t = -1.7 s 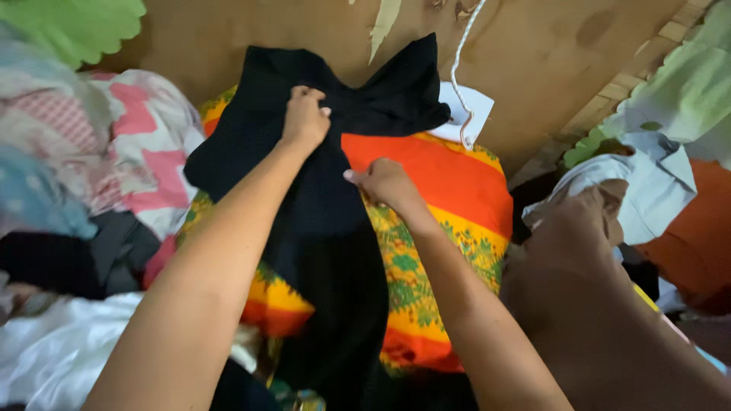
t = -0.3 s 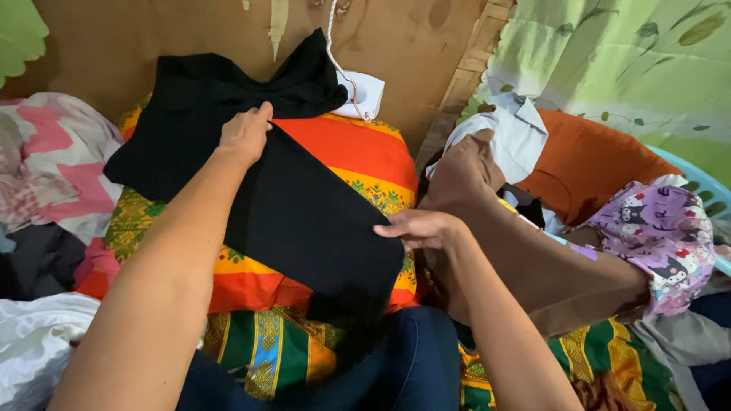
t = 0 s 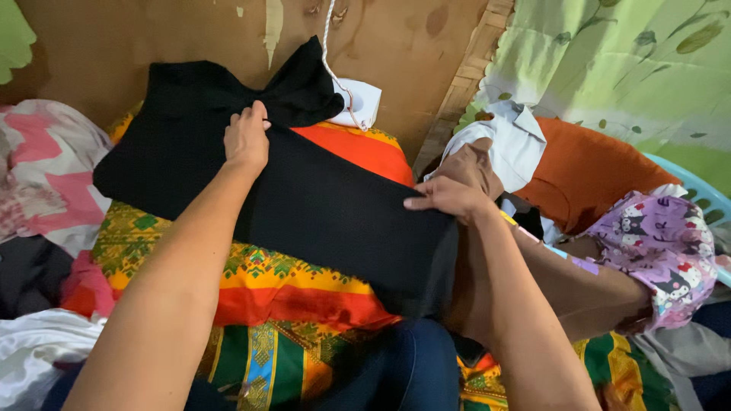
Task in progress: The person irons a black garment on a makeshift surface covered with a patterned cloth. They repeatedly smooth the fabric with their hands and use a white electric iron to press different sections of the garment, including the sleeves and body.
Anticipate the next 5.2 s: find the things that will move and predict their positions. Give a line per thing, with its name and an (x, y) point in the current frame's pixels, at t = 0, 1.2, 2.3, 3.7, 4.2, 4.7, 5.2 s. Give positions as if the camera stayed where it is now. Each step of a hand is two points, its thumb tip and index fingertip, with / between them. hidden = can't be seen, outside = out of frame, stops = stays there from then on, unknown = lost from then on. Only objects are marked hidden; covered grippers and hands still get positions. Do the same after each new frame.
black garment: (280, 177) (251, 155) (254, 157) (246, 165) (258, 171) (252, 162) (263, 156)
left hand: (264, 123)/(261, 118) (210, 127)/(197, 105) (108, 181)/(111, 160) (196, 131)/(210, 116) (224, 111)/(224, 102) (210, 93)/(198, 88) (249, 131)/(256, 111)
right hand: (406, 204)/(407, 210) (316, 167)/(314, 155) (154, 202)/(146, 192) (350, 160)/(351, 145) (413, 158)/(417, 160) (408, 160)/(405, 151) (371, 185)/(364, 177)

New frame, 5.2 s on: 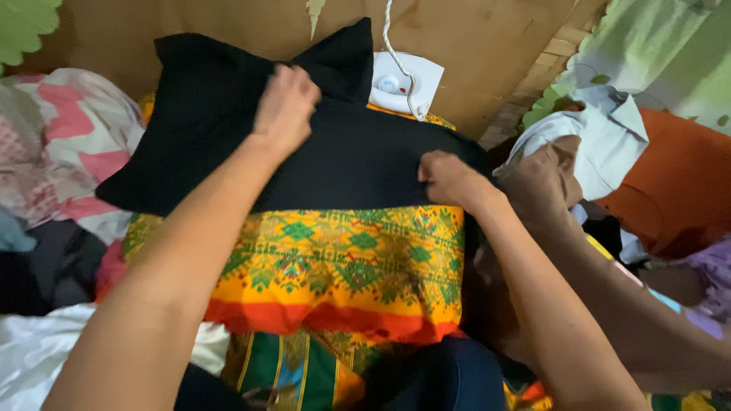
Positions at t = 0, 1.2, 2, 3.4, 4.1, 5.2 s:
black garment: (314, 148) (289, 147) (274, 143) (297, 149) (296, 136) (291, 137)
left hand: (301, 119)/(309, 95) (347, 199)/(348, 190) (200, 124)/(179, 121) (130, 101)/(110, 105) (145, 161)/(139, 177) (303, 141)/(291, 117)
right hand: (433, 188)/(425, 178) (426, 210)/(419, 209) (353, 156)/(365, 131) (202, 139)/(204, 112) (163, 160)/(163, 133) (391, 157)/(397, 147)

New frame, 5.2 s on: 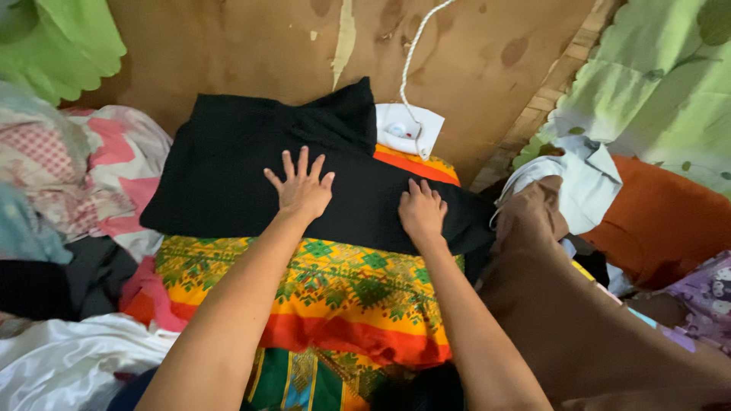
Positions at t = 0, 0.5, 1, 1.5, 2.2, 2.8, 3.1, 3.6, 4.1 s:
white electric iron: (408, 128) (410, 130) (454, 129) (400, 205) (362, 194) (359, 184) (367, 213) (335, 174) (311, 175)
left hand: (330, 175)/(320, 155) (328, 177)/(320, 156) (328, 177)/(319, 156) (312, 178)/(302, 155) (303, 181)/(288, 156) (299, 179)/(287, 155) (287, 185)/(275, 163) (276, 186)/(262, 164) (247, 192)/(227, 159)
right hand: (406, 193)/(411, 184) (379, 147)/(383, 136) (417, 131)/(427, 127) (385, 169)/(400, 165) (340, 155)/(353, 153) (337, 147)/(350, 143) (342, 178)/(353, 168) (311, 140)/(321, 132) (278, 142)/(292, 135)

